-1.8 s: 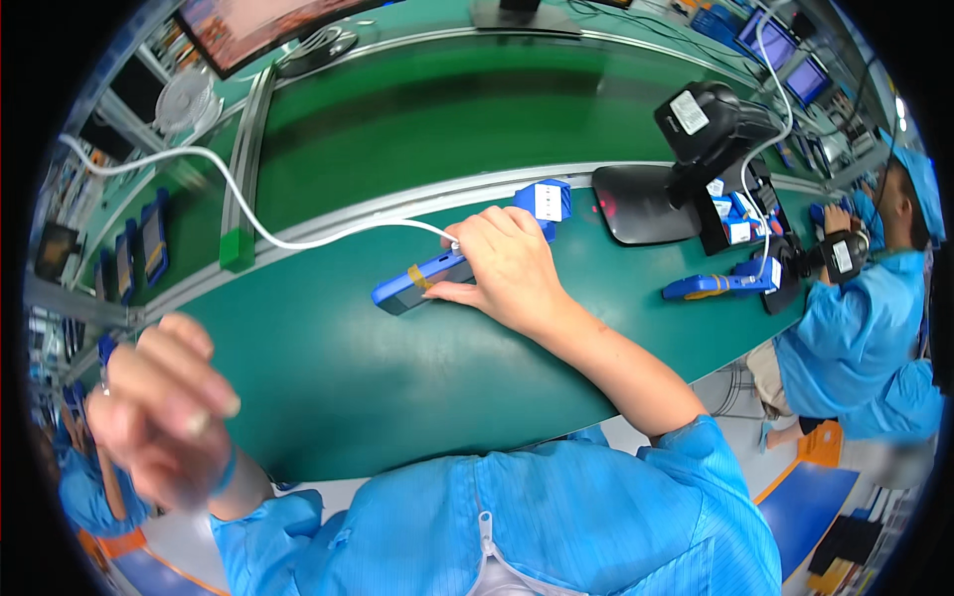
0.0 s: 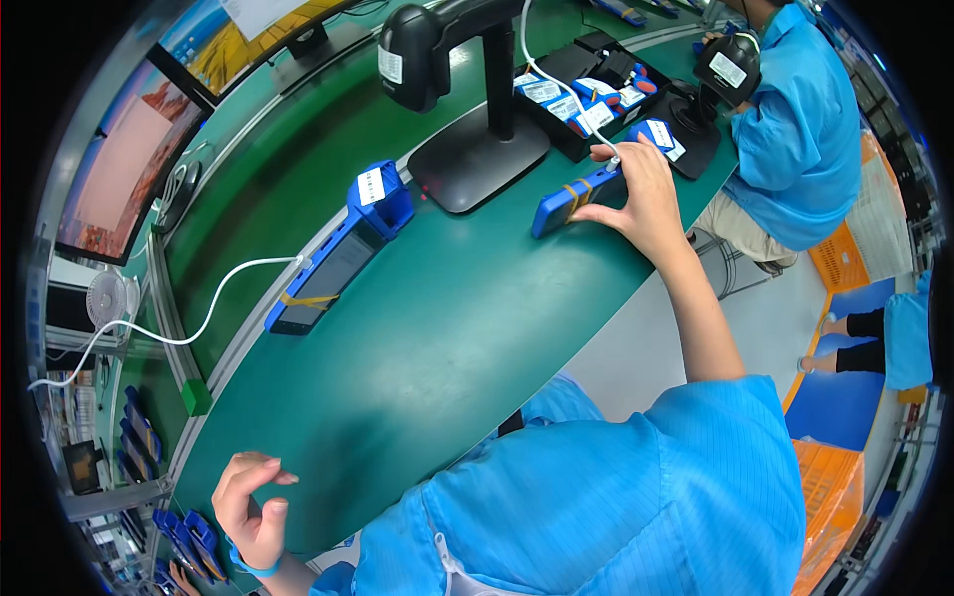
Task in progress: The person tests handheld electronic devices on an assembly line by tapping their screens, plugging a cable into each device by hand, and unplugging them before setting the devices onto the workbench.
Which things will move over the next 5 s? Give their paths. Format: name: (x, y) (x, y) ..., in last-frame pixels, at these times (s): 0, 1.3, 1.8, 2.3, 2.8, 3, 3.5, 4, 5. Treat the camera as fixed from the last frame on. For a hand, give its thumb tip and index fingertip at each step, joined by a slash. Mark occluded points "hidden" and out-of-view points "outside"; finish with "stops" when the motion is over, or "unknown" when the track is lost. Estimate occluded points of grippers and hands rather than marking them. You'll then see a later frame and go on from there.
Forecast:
blue handheld terminal with rubber band: (340, 256) (340, 256) (340, 256) (340, 256) (337, 264) (340, 264) (335, 263) (372, 224) (155, 340)
blue handheld terminal with rubber band: (604, 182) (407, 401) (159, 373) (155, 382) stops
long white USB cable: (171, 341) (171, 341) (171, 341) (171, 341) (171, 341) (164, 332) (167, 325) (149, 276) (133, 321)
white USB cable: (540, 72) outside (438, 43) stops
left hand: (287, 502)/(275, 462) (339, 482)/(330, 453) (146, 395)/(154, 392) (135, 397)/(133, 405) (305, 343)/(281, 306) (314, 331)/(292, 290) (316, 340)/(289, 290) (354, 275)/(342, 258) (151, 355)/(157, 353)
right hand: (577, 217)/(600, 145) (625, 177)/(617, 184) (604, 176)/(604, 144) (492, 257)/(466, 232) (353, 315)/(288, 235) (353, 312)/(293, 234) (331, 303)/(289, 219) (349, 219)/(336, 214) (355, 322)/(373, 330)

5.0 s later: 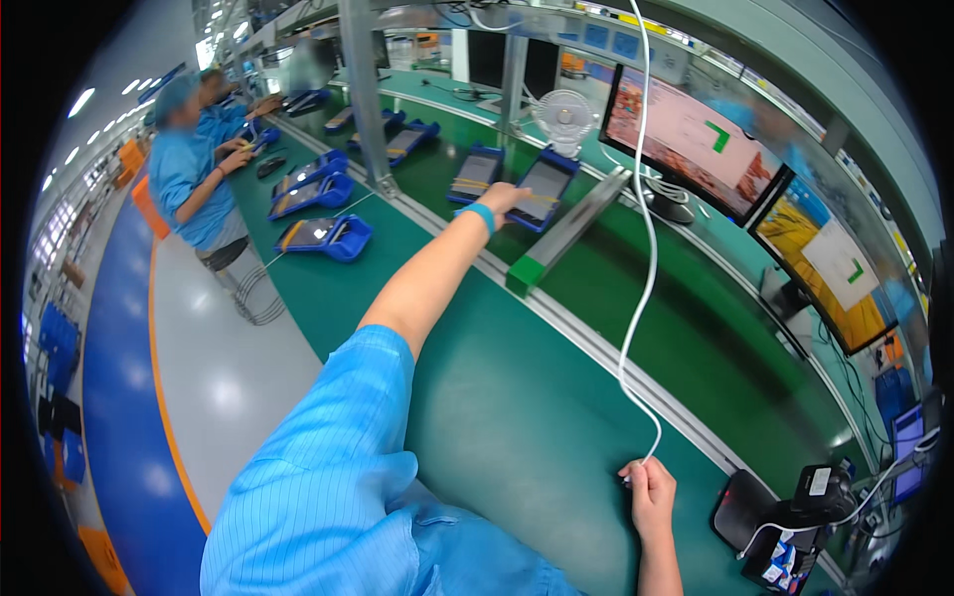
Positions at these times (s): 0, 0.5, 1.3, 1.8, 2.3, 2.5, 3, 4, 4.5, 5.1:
blue handheld terminal with rubber band: (543, 191) (499, 186) stops
long white USB cable: (651, 246) (652, 246) (655, 244) (672, 231) (695, 200) (701, 202) (709, 179) (654, 267) (621, 267) (588, 303)
left hand: (532, 188)/(531, 193) (567, 220)/(573, 204) (658, 429)/(663, 430) (661, 429)/(666, 429) (674, 431)/(679, 432) (674, 431)/(683, 435) (677, 422)/(688, 426) (648, 420)/(657, 420) (632, 395)/(635, 395) (630, 417)/(630, 422)
right hand: (634, 465)/(623, 477) (639, 470)/(627, 481) (621, 478)/(617, 485) (634, 474)/(627, 483) (648, 464)/(641, 471) (647, 465)/(643, 470) (654, 459)/(652, 465) (612, 468)/(623, 470) (595, 462)/(607, 464) (581, 468)/(578, 462)

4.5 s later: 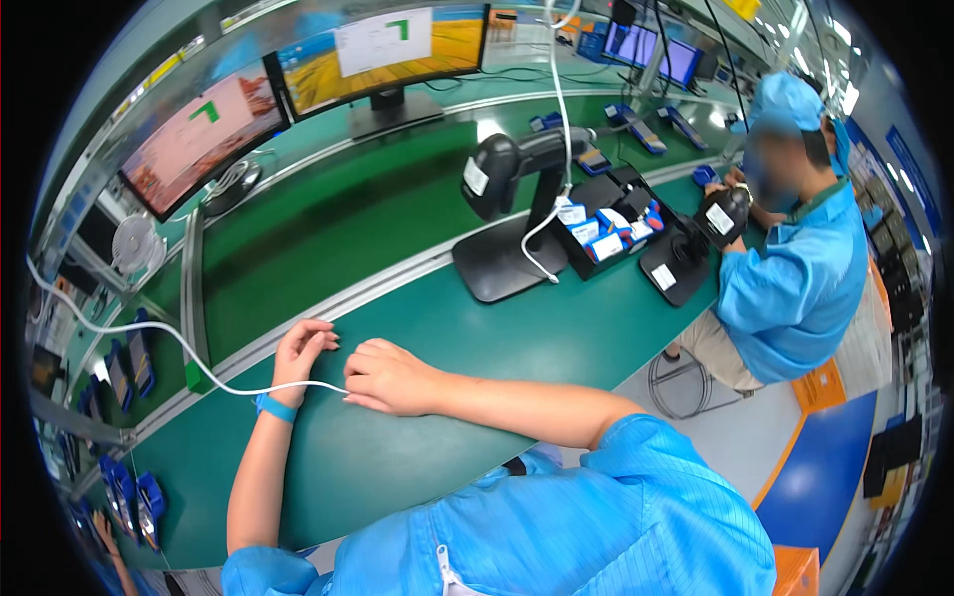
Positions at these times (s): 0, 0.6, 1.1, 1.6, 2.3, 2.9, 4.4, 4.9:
long white USB cable: (171, 331) (195, 371) (199, 374) (197, 382) stops
left hand: (323, 334)/(328, 328) (337, 347)/(345, 346) (339, 361)/(344, 351) (335, 352)/(328, 337) (329, 344)/(329, 333) stops
right hand: (352, 402)/(360, 392) (347, 419)/(345, 417) (331, 404)/(336, 401) (334, 413)/(342, 407) stops

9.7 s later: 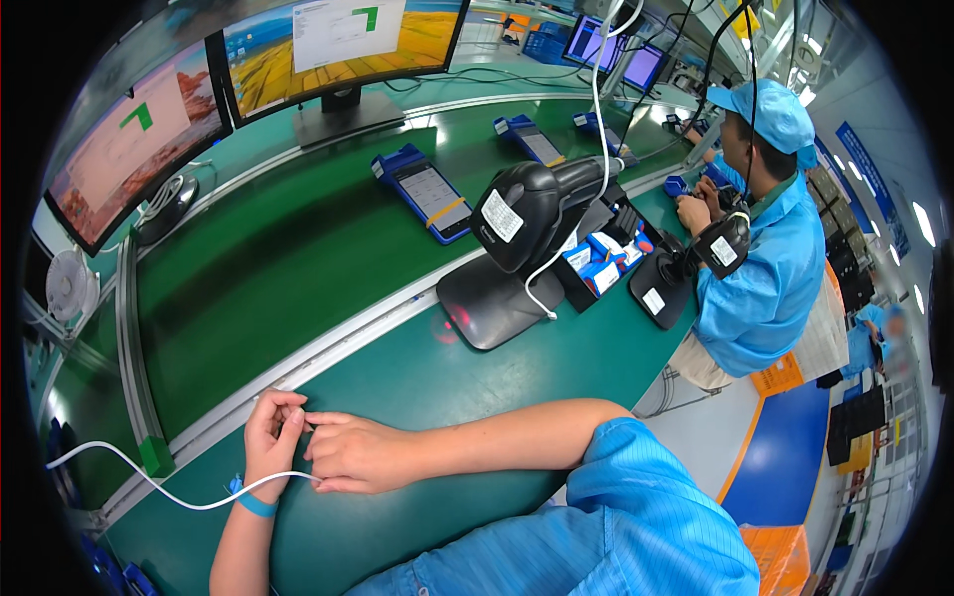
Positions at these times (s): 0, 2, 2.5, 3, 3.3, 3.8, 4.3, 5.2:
long white USB cable: (164, 492) (167, 493) (165, 493) (163, 493) (165, 490) (190, 316) (243, 145) (155, 562)

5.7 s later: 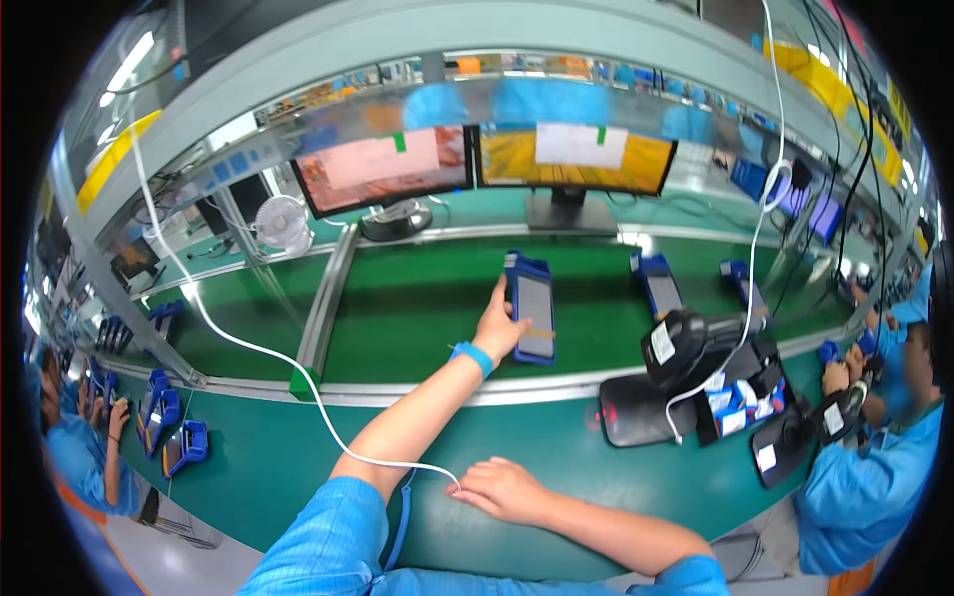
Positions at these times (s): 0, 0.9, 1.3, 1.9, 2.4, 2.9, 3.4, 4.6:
blue handheld terminal with rubber band: (531, 308) (545, 418) (528, 425) (532, 429) (523, 422) (517, 426) (530, 419) (572, 406)
long white USB cable: (283, 358) (305, 314) (406, 297) (314, 304) (283, 299) (276, 303) (294, 289) (312, 282)
left hand: (526, 323)/(500, 274) (494, 448)/(510, 402) (435, 394)/(460, 401) (445, 407)/(463, 414) (444, 400)/(463, 402) (442, 404)/(457, 402) (452, 405)/(467, 400) (445, 404)/(459, 402)
right hand: (457, 498)/(454, 491) (527, 473)/(520, 460) (544, 416)/(541, 409) (514, 425)/(522, 419) (504, 422)/(509, 416) (495, 437)/(505, 419) (495, 449)/(510, 404) (532, 428)/(554, 397)

